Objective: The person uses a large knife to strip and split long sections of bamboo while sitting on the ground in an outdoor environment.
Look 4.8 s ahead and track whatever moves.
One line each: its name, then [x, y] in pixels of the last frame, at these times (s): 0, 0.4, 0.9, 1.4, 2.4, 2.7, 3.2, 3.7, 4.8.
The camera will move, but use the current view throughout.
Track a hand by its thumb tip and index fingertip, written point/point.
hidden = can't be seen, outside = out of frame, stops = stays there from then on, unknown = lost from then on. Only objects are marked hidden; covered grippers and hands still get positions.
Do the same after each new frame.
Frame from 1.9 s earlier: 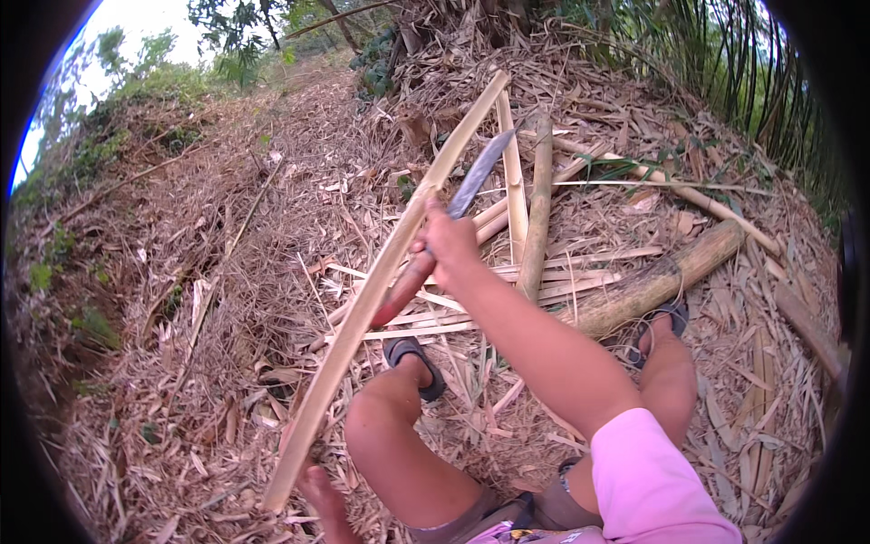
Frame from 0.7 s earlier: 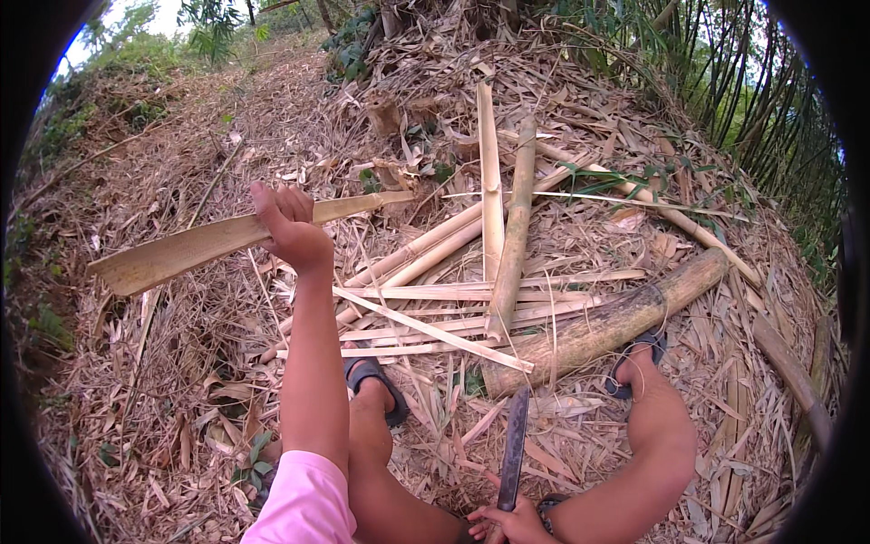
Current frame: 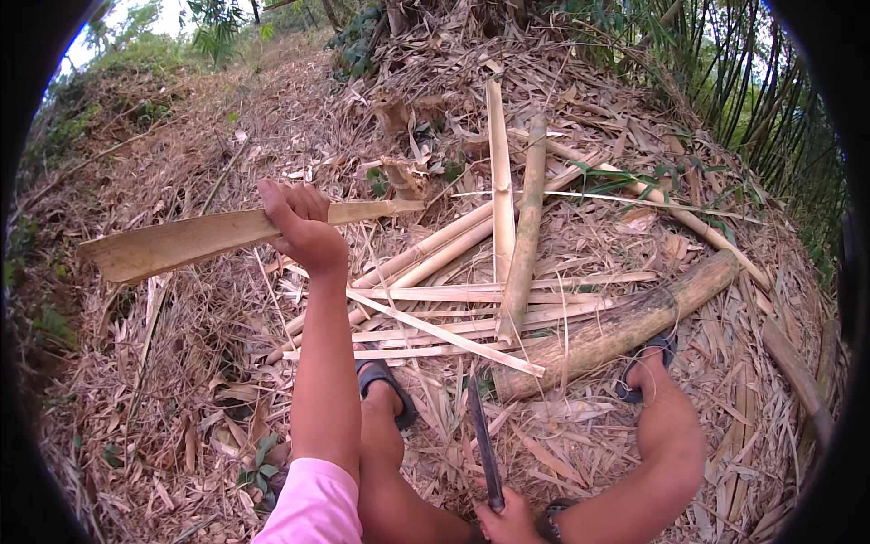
large knife with reddish handle: [491, 473] [428, 310] [380, 220] [377, 193] [387, 169] [391, 230] [340, 160] [372, 219] [393, 235]
long flat split bamboo strip: [292, 222] [276, 227] [272, 222] [269, 225] [266, 223] [265, 227] [250, 242] [253, 239] [267, 231]
left hand: [262, 179]/[291, 222] [248, 186]/[279, 224] [225, 186]/[262, 210] [227, 188]/[262, 209] [243, 185]/[286, 199] [243, 187]/[278, 197] [211, 218]/[237, 233] [220, 211]/[245, 224] [234, 195]/[263, 221]
right hand: [477, 500]/[482, 501] [436, 352]/[431, 341] [396, 248]/[394, 244] [390, 236]/[395, 244] [390, 219]/[386, 235] [397, 238]/[408, 251] [365, 201]/[372, 229] [387, 230]/[400, 251] [393, 237]/[409, 252]

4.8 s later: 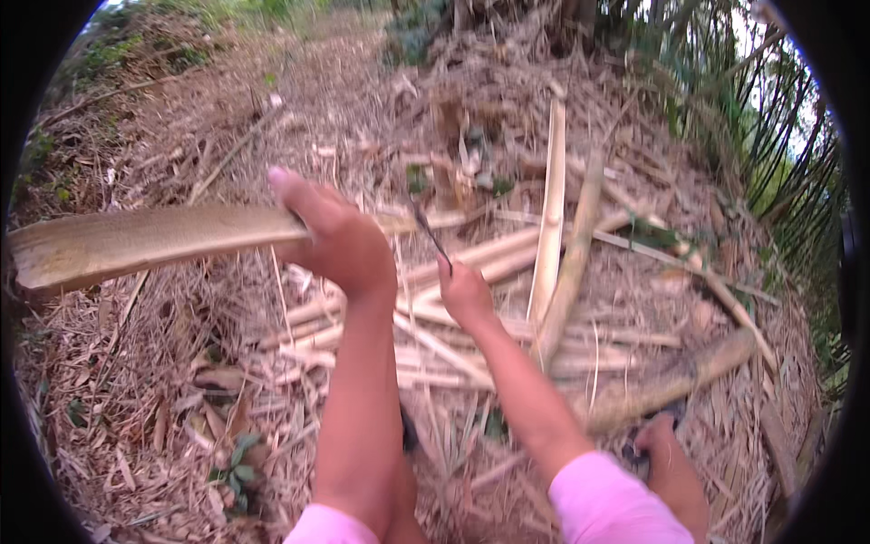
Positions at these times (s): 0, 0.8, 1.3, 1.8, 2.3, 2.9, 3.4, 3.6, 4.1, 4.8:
large knife with reddish handle: [439, 249] [435, 244] [422, 175] [437, 247] [434, 186] [426, 214] [447, 222] [457, 256] [437, 260] [499, 254]
long flat split bamboo strip: [310, 224] [295, 231] [294, 225] [288, 228] [311, 218] [304, 228] [326, 223] [345, 219] [316, 225] [303, 237]
left hand: [273, 164]/[307, 210] [246, 182]/[281, 232] [258, 168]/[293, 217] [254, 177]/[283, 229] [288, 154]/[327, 205] [245, 179]/[278, 224] [241, 181]/[280, 228] [253, 173]/[290, 220] [233, 192]/[264, 236] [214, 214]/[242, 249]
right hand: [440, 252]/[452, 271] [436, 256]/[448, 284] [435, 217]/[443, 250] [438, 264]/[454, 290] [440, 244]/[446, 263] [438, 256]/[445, 268] [454, 250]/[451, 274] [455, 271]/[464, 292] [448, 276]/[460, 290] [501, 271]/[505, 289]

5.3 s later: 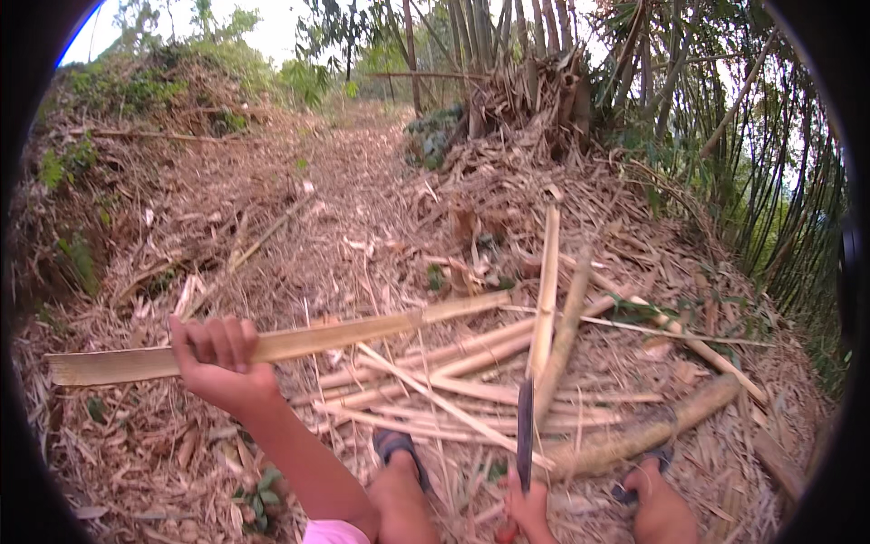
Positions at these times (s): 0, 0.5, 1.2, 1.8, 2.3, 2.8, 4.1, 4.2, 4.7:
large knife with reddish handle: [525, 456] [628, 414] [636, 390] [560, 424] [528, 449] [555, 431] [704, 356] [688, 368] [549, 436]
long flat split bamboo strip: [313, 339] [495, 474] [585, 407] [577, 402] [546, 418] [559, 413] [546, 400] [527, 399] [532, 411]
left hand: [167, 321]/[203, 364] [215, 516]/outside [442, 537]/[442, 525] [566, 440]/[573, 445] [540, 454]/[543, 461] [555, 451]/[557, 461] [540, 425]/[544, 435] [527, 426]/[534, 434] [517, 457]/[511, 463]
right hand: [508, 474]/[505, 485] [584, 438]/[580, 423] [579, 439]/[580, 416] [593, 441]/[601, 423] [549, 460]/[578, 442] [569, 440]/[608, 421] [707, 372]/[688, 396] [672, 379]/[664, 399] [562, 456]/[595, 439]

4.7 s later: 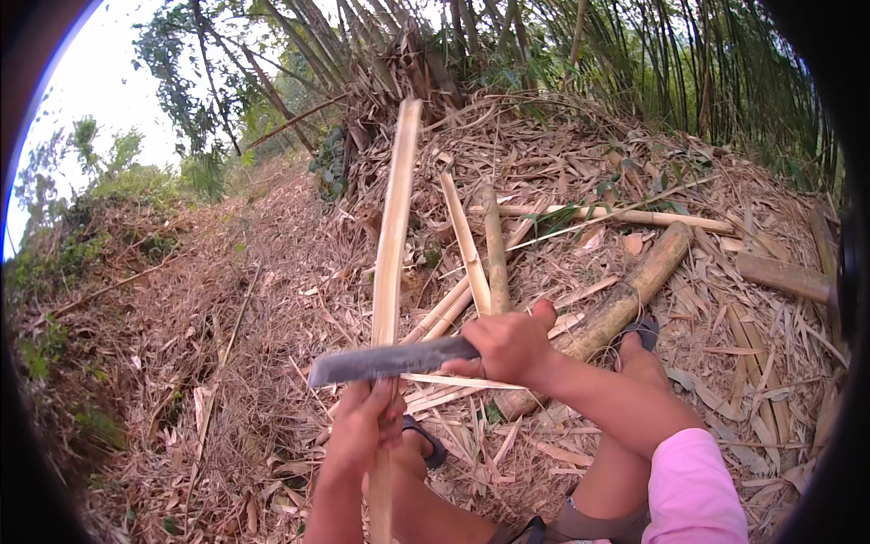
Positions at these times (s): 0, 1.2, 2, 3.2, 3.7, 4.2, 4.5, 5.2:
large knife with reddish handle: [428, 355] [511, 269] [438, 443] [450, 408] [464, 365] [451, 419] [451, 398] [446, 374]
long flat split bamboo strip: [383, 340] [449, 494] [427, 431] [422, 431] [445, 462] [434, 468] [437, 498] [442, 369]
left hand: [386, 375]/[397, 384] [456, 529]/[464, 535] [430, 464]/[446, 463] [430, 468]/[445, 475] [449, 494]/[457, 501] [445, 507]/[451, 513] [443, 522]/[448, 526] [463, 520]/[466, 513]
right hand: [444, 366]/[481, 343] [521, 275]/[546, 285] [454, 449]/[491, 424] [469, 407]/[497, 374] [472, 372]/[503, 349] [463, 407]/[498, 383] [466, 360]/[498, 347] [471, 331]/[502, 325]

